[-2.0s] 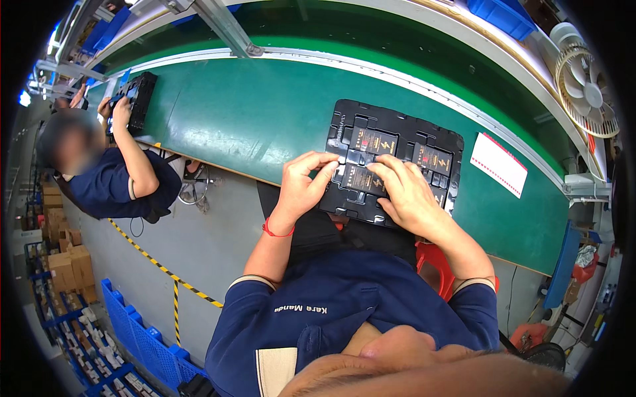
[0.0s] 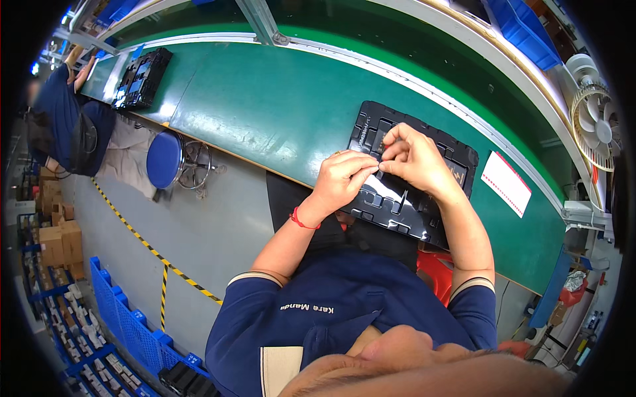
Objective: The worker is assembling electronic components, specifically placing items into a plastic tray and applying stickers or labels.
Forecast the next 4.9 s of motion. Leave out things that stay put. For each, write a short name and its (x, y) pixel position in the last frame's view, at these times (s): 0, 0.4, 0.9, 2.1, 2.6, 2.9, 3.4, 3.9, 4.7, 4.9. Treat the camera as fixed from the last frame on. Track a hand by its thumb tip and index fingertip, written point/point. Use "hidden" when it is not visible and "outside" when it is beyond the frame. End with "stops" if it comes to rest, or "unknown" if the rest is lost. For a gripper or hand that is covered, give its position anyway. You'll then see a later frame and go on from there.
black phone battery: (395, 181) hidden hidden (382, 184) stops
left hand: (373, 167)/(375, 163) (375, 165)/(375, 161) (380, 165)/(381, 159) (362, 185)/(362, 180) (381, 190)/(382, 185) (408, 203)/(411, 197) (426, 198)/(430, 193) (426, 195)/(431, 191) unknown
right hand: (384, 164)/(388, 144) (385, 166)/(389, 163) (389, 165)/(393, 163) (488, 169)/(490, 166) (447, 227)/(452, 194) (450, 222)/(456, 182) (457, 183)/(460, 184) (437, 191)/(438, 173) (448, 188)/(452, 172) (439, 198)/(444, 197)

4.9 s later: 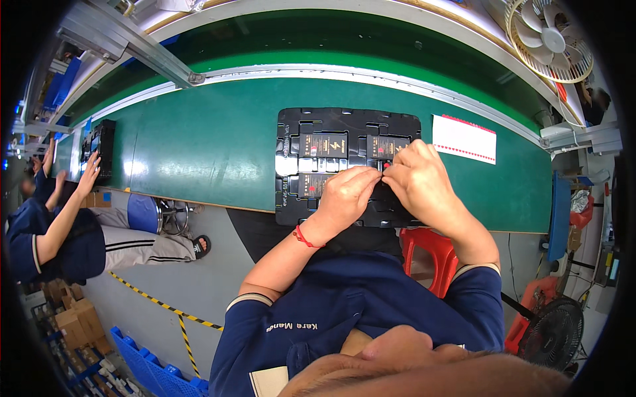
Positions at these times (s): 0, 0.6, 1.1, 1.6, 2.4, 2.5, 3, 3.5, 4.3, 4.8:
black plastic battery tray: (348, 165) (348, 165) (352, 168) (347, 165) (197, 148) (193, 153) (199, 146) stops
black phone battery: (315, 186) (315, 186) (325, 186) (328, 184) (169, 161) (170, 169) (175, 159) stops
black phone battery: (390, 181) (395, 185) (390, 187) (394, 187) (186, 171) (189, 175) (196, 166) stops
black phone battery: hidden hidden hidden hidden (326, 147) (326, 147) (326, 147) (328, 145) (324, 134) (324, 136)
small red sticker: hidden hidden hidden hidden hidden hidden hidden (411, 124) (324, 120) (325, 120)
left hand: (374, 180)/(379, 173) (377, 199)/(380, 191) (287, 176)/(273, 156) (292, 176)/(280, 144) (174, 194)/(163, 182) (177, 194)/(164, 187) (268, 169)/(262, 148) (312, 154)/(319, 131) (313, 131)/(314, 125) (314, 131)/(314, 125)
right hand: (389, 180)/(394, 177) (400, 198)/(404, 173) (416, 171)/(426, 156) (421, 165)/(423, 154) (446, 128)/(444, 114) (443, 126)/(441, 114) (448, 130)/(447, 128) (412, 122)/(411, 120) (324, 119)/(316, 104) (325, 122)/(317, 105)

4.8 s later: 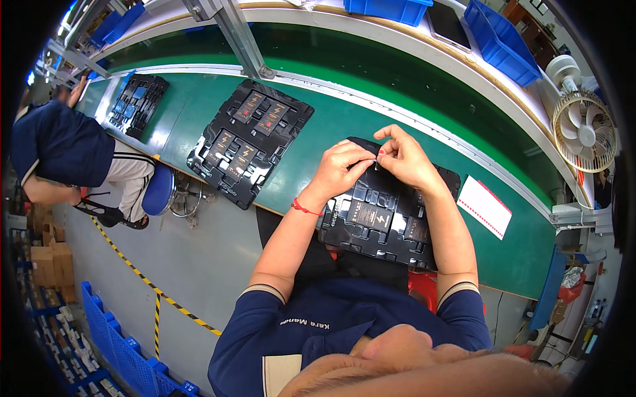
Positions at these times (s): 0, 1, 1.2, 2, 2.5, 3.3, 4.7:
black phone battery: (439, 199) (439, 199) (439, 199) (435, 199) (435, 194) (437, 191) (424, 188)
small red sticker: hidden hidden hidden hidden (472, 197) (431, 175) hidden
left hand: (369, 162)/(372, 157) (367, 161)/(370, 157) (362, 166)/(365, 161) (409, 203)/(418, 192) (414, 197)/(421, 180) (421, 183)/(421, 180) (418, 183)/(418, 179)
right hand: (382, 157)/(378, 139) (378, 162)/(381, 160) (378, 175)/(382, 158) (470, 188)/(472, 185) (471, 187)/(473, 187) (429, 180)/(430, 168) (427, 184)/(429, 181)

